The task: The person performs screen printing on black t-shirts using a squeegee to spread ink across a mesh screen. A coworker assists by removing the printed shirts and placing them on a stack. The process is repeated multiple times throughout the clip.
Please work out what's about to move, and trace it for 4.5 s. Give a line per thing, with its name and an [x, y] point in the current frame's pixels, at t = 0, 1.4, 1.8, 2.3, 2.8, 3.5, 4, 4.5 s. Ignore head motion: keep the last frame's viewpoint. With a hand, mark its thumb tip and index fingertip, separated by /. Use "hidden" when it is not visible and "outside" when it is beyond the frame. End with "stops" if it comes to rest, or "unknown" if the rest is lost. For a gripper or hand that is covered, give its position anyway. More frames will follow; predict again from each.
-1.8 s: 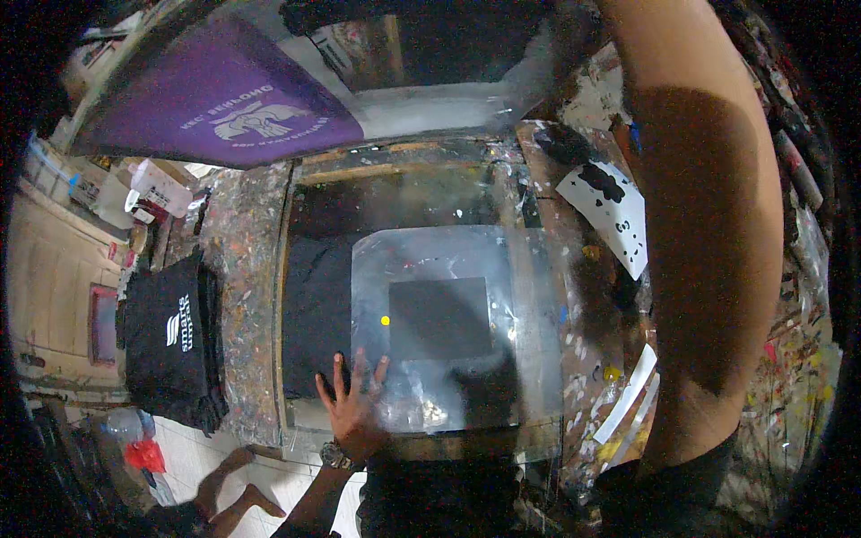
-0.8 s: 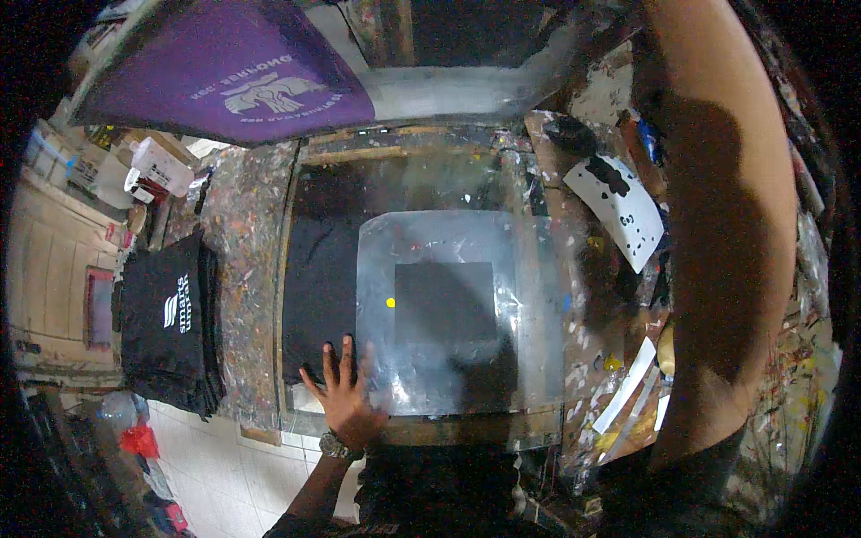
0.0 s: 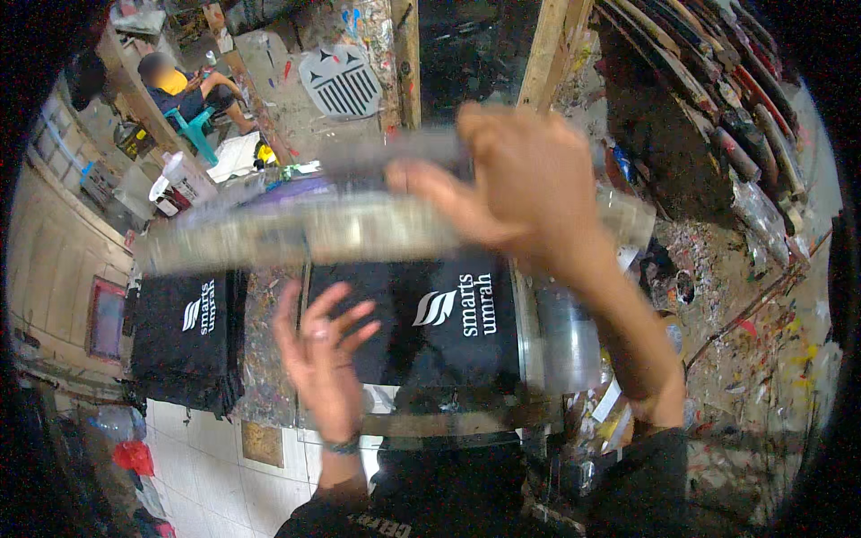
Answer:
wooden screen printing frame with purple mesh: [390, 215] [394, 281] [387, 275] [391, 282] [391, 280] [380, 264] [387, 118] [388, 81]
ink-stained squeegee: [424, 151] [460, 353] [456, 325] [447, 306] [460, 254] [462, 347] [450, 140] outside
black shirt with white logo: [414, 320] hidden hidden hidden hidden hidden [408, 314] [337, 295]
left hand: [335, 322]/[315, 293] [369, 401]/[352, 380] [372, 399]/[354, 381] [371, 406]/[354, 383] [368, 409]/[351, 386] [345, 392]/[319, 370] [319, 287]/[298, 278] [239, 265]/[223, 258]
right hand: [405, 191]/[479, 156] [460, 354]/[455, 338] [454, 331]/[455, 303] [434, 322]/[434, 286] [437, 271]/[460, 247] [428, 362]/[471, 339] [396, 17]/[490, 46] outside

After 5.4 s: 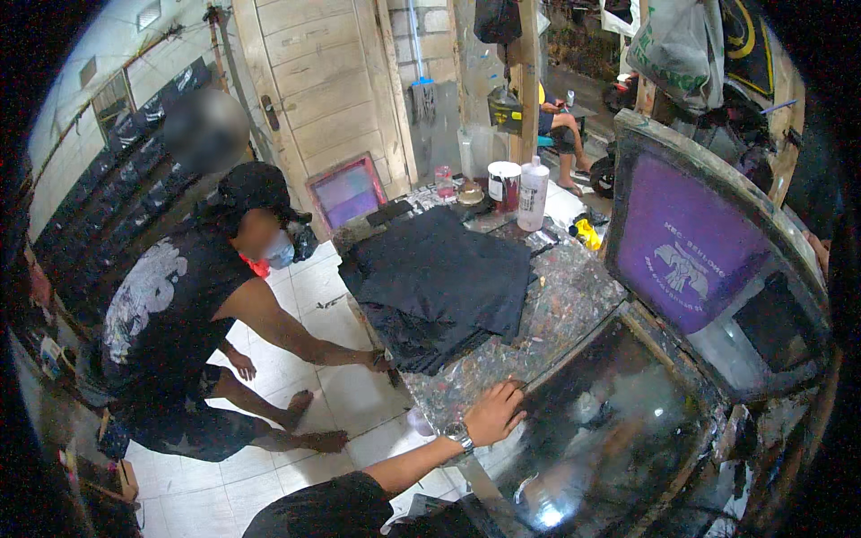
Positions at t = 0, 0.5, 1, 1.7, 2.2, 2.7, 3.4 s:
wooden screen printing frame with purple mesh: [727, 276] [723, 274] [719, 273] [722, 289] hidden hidden [730, 309]
black shirt with white logo: [473, 289] [473, 289] [473, 289] [473, 289] [430, 277] [540, 379] [614, 453]
left hand: [522, 413]/[519, 394] [521, 413]/[516, 393] [518, 407]/[513, 393] [547, 476]/[541, 472] [492, 326]/[486, 299] [563, 440]/[571, 433] [591, 522]/[621, 487]

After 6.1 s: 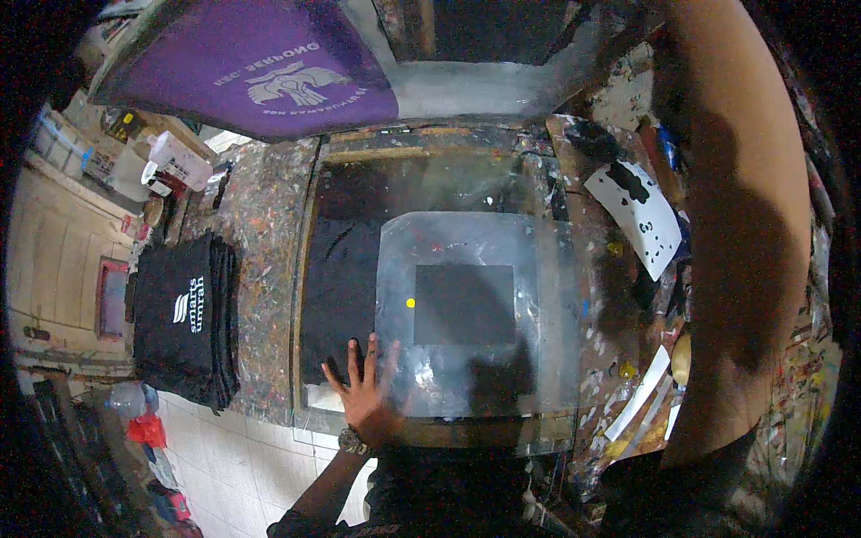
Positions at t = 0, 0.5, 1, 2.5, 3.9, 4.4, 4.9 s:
wooden screen printing frame with purple mesh: [374, 61] [340, 60] [396, 266] [394, 260] [402, 272] [378, 272] [381, 104]
ink-stained squeegee: hidden hidden [463, 376] [476, 284] [475, 361] [466, 373] outside
clear plastic alignment sheet with dark square: [465, 305] [522, 275] [608, 298] stops
black shirt with white logo: [404, 304] [391, 309] hidden hidden hidden hidden [430, 299]
left hand: [401, 384]/[392, 344] [508, 367]/[507, 328] [339, 391]/[336, 384] [355, 382]/[365, 390] [350, 401]/[359, 408] [300, 393]/[319, 394] [325, 273]/[308, 270]
right hand: outside outside [442, 409]/[463, 376] [471, 303]/[472, 281] [465, 373]/[475, 350] [429, 385]/[484, 365] outside/[522, 9]

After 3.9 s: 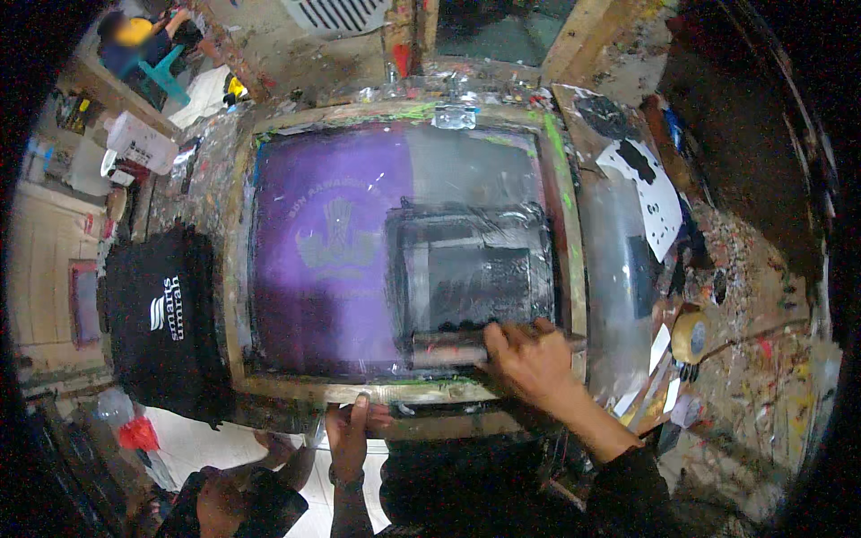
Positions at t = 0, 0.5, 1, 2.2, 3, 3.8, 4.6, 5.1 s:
wooden screen printing frame with purple mesh: [404, 249] [412, 267] [497, 60] outside outside outside [466, 61] [487, 131]
ink-stained squeegee: [495, 346] [510, 372] outside hidden hidden hidden hidden [572, 16]
black shirt with white logo: hidden hidden [433, 276] [127, 350] hidden hidden hidden hidden
black shirt with white logo: [161, 320] [161, 320] [161, 320] [161, 320] [403, 316] [429, 288] [417, 289] [482, 331]
left hand: [359, 396]/[367, 400] [316, 406]/[333, 400] [319, 257]/[299, 254] [399, 324]/[382, 306] [498, 354]/[494, 306] [437, 370]/[426, 328] [428, 372]/[410, 336] [393, 356]/[342, 282]
right hand: [484, 358]/[496, 335] [470, 388]/[528, 362] outside unknown

